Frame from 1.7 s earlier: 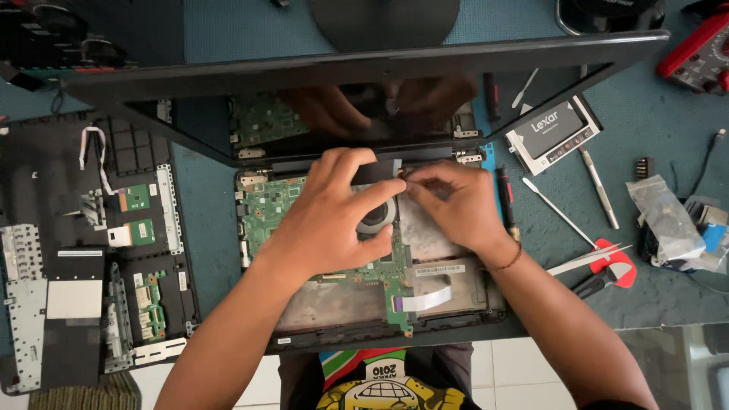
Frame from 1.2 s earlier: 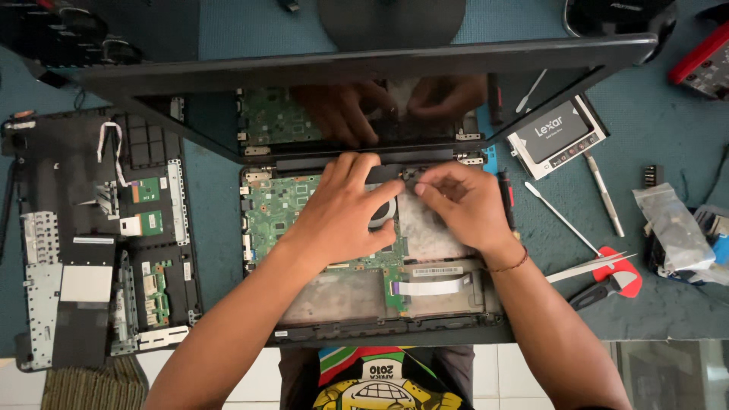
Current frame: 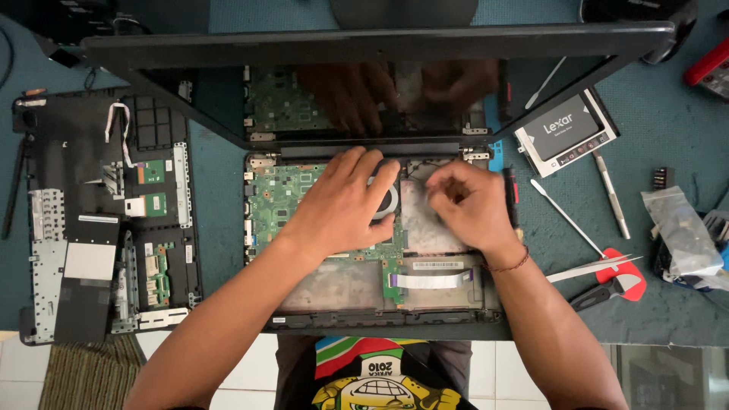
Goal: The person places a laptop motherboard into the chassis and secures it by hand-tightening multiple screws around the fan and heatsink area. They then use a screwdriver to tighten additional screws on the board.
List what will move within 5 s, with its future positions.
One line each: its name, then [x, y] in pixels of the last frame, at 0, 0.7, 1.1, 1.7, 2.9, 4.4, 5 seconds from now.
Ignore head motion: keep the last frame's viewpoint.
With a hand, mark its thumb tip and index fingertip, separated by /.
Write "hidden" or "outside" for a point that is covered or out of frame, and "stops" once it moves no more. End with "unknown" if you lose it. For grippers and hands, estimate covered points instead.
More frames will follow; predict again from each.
thin black cable: [417, 182] [408, 183] [405, 183] [412, 174] [405, 194] [400, 217] [398, 218]
left hand: [391, 211]/[394, 165] [387, 213]/[393, 167] [370, 221]/[375, 169] [384, 218]/[389, 171] [385, 217]/[388, 175] [375, 235]/[384, 213] [391, 264]/[383, 220]
right hand: [435, 192]/[429, 182] [415, 191]/[413, 184] [413, 190]/[411, 180] [422, 177]/[420, 168] [412, 201]/[405, 184] [409, 239]/[404, 232] [413, 237]/[397, 231]

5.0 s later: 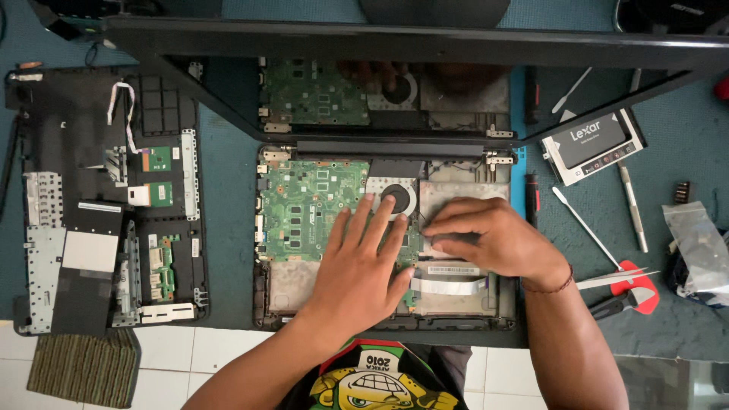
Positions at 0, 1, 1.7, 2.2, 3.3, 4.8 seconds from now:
left hand: [410, 269]/[402, 222] [412, 266]/[403, 222] [404, 236]/[407, 237] [397, 236]/[403, 238] [378, 236]/[389, 226] [399, 265]/[390, 232]
right hand: [436, 243]/[420, 236] [425, 240]/[419, 238] [440, 212]/[439, 200] [417, 227]/[416, 215] [425, 225]/[422, 222] [428, 223]/[426, 222]

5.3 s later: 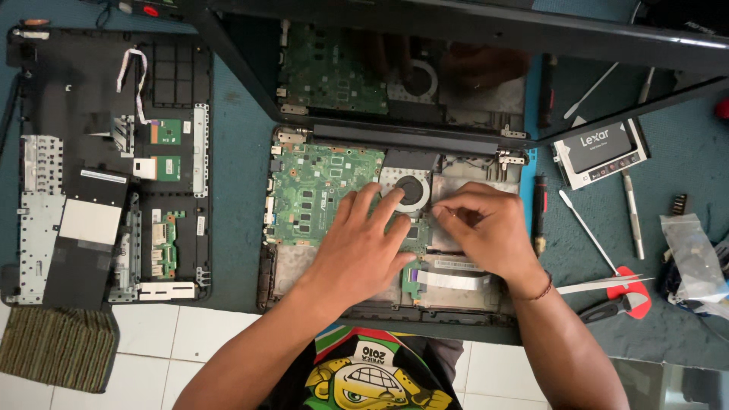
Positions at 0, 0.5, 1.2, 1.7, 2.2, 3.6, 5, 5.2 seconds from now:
left hand: [410, 254]/[403, 221] [409, 258]/[405, 221] [408, 223]/[402, 220] [415, 220]/[406, 224] [418, 222]/[408, 226] [416, 226]/[404, 227] [408, 224]/[404, 217] [408, 223]/[404, 218]
right hand: [441, 211]/[435, 210] [426, 214]/[421, 214] [438, 206]/[434, 200] [441, 206]/[433, 199] [431, 212]/[432, 208] [465, 178]/[458, 168] [425, 209]/[420, 209] [426, 210]/[422, 210]

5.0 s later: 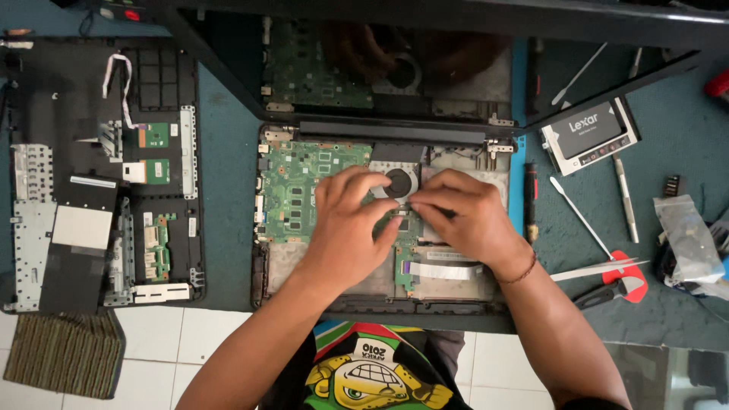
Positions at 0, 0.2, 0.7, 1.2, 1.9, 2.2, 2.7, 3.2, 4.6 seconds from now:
thin black cable: [411, 204] [409, 204] [408, 206] [422, 199] [418, 206] [418, 208] [420, 202] [418, 201] [423, 162]
left hand: [397, 216]/[392, 210] [397, 216]/[393, 211] [405, 215]/[398, 215] [402, 219]/[397, 222] [402, 217]/[396, 221] [412, 216]/[403, 220] [398, 219]/[395, 199] [399, 214]/[408, 168] [409, 203]/[392, 215]
right hand: [413, 200]/[408, 200] [414, 202]/[409, 202] [410, 207]/[405, 206] [436, 200]/[431, 197] [425, 219]/[421, 205] [419, 215]/[419, 210] [421, 206]/[427, 215] [418, 203]/[423, 206] [443, 160]/[433, 164]

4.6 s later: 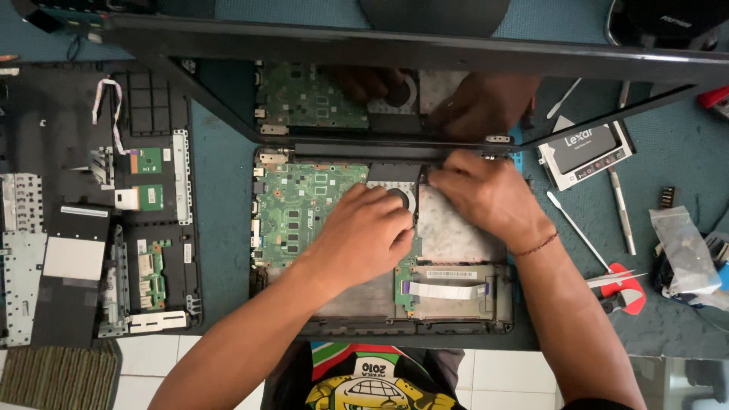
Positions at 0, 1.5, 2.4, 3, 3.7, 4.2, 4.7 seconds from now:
thin black cable: [420, 182] [425, 182] [429, 192] [422, 226] [427, 216] [431, 201] [427, 201]
left hand: [408, 225]/[391, 238] [415, 229]/[397, 237] [405, 221]/[417, 170] [408, 221]/[422, 169] [411, 230]/[412, 175] stops
right hand: [440, 180]/[430, 183] [456, 180]/[458, 178] [448, 198]/[446, 189] [426, 251]/[423, 244] [430, 250]/[424, 245] [437, 206]/[435, 205] [435, 205]/[430, 209]

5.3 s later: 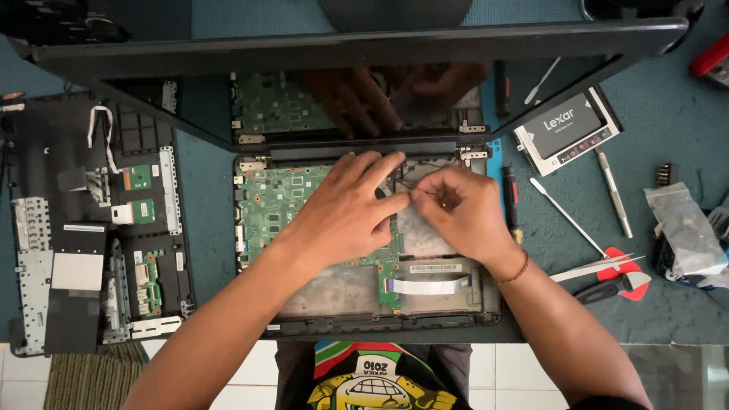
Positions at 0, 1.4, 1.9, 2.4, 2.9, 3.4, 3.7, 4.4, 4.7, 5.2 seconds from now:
thin black cable: [408, 190] [406, 182] [402, 183] [387, 197] [395, 206] [394, 211] [397, 209] [394, 213] [390, 214] [396, 204]
left hand: [380, 217]/[401, 198] [381, 220]/[396, 192] [379, 222]/[388, 212] [381, 222]/[386, 216] [383, 217]/[378, 184] stops
right hand: [416, 194]/[419, 193] [422, 183]/[428, 184] [419, 184]/[430, 191] [393, 209]/[381, 195] [406, 210]/[396, 214] [402, 221]/[393, 220] [404, 220]/[397, 220] [399, 226]/[392, 224] [394, 227]/[386, 229] [408, 216]/[404, 217]

